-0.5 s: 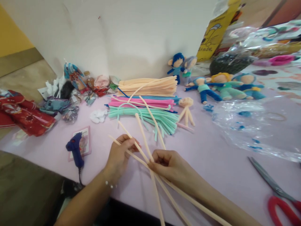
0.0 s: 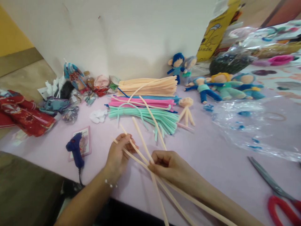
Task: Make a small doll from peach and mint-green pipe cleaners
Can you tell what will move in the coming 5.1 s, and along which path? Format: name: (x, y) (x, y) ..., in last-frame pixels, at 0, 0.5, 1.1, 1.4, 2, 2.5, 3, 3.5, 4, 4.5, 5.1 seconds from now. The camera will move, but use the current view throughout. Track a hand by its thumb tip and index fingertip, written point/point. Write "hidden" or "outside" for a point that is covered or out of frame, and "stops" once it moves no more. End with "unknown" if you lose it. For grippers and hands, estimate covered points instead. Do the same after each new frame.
small bunch of peach pipe cleaners: (150, 168) (152, 169) (153, 159) (152, 158) (151, 157) (151, 156) (151, 155) (148, 155) (151, 158) (152, 158) (154, 160)
left hand: (132, 134)/(129, 137) (122, 130)/(120, 136) (155, 160)/(147, 153) (157, 162)/(148, 153) (153, 160)/(147, 156) (155, 156)/(148, 160) (155, 155)/(149, 154) (152, 152)/(145, 157) (157, 157)/(148, 159) (156, 159)/(151, 162) (165, 162)/(159, 172)
right hand: (147, 165)/(158, 170) (149, 166)/(161, 171) (148, 155)/(156, 163) (149, 157)/(152, 160) (148, 161)/(151, 163) (149, 163)/(149, 165) (147, 159)/(150, 161) (145, 156)/(151, 162) (145, 155)/(156, 160) (149, 154)/(153, 159) (154, 151)/(152, 156)

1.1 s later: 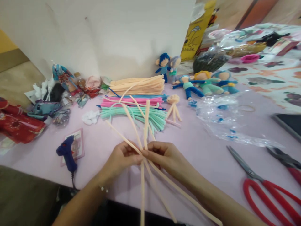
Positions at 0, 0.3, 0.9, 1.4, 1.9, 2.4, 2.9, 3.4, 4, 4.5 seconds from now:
left hand: (145, 156)/(138, 150) (147, 157)/(139, 150) (143, 156)/(137, 153) (145, 152)/(139, 157) (144, 151)/(139, 151) (142, 148)/(136, 154) (147, 153)/(139, 155) (146, 155)/(142, 158) (154, 157)/(150, 167) (145, 148)/(143, 159)
right hand: (138, 151)/(146, 159) (139, 153)/(143, 157) (139, 158)/(142, 159) (140, 159)/(140, 161) (138, 155)/(141, 158) (136, 153)/(142, 158) (135, 152)/(146, 156) (139, 150)/(143, 155) (143, 148)/(142, 152) (146, 158)/(133, 153)

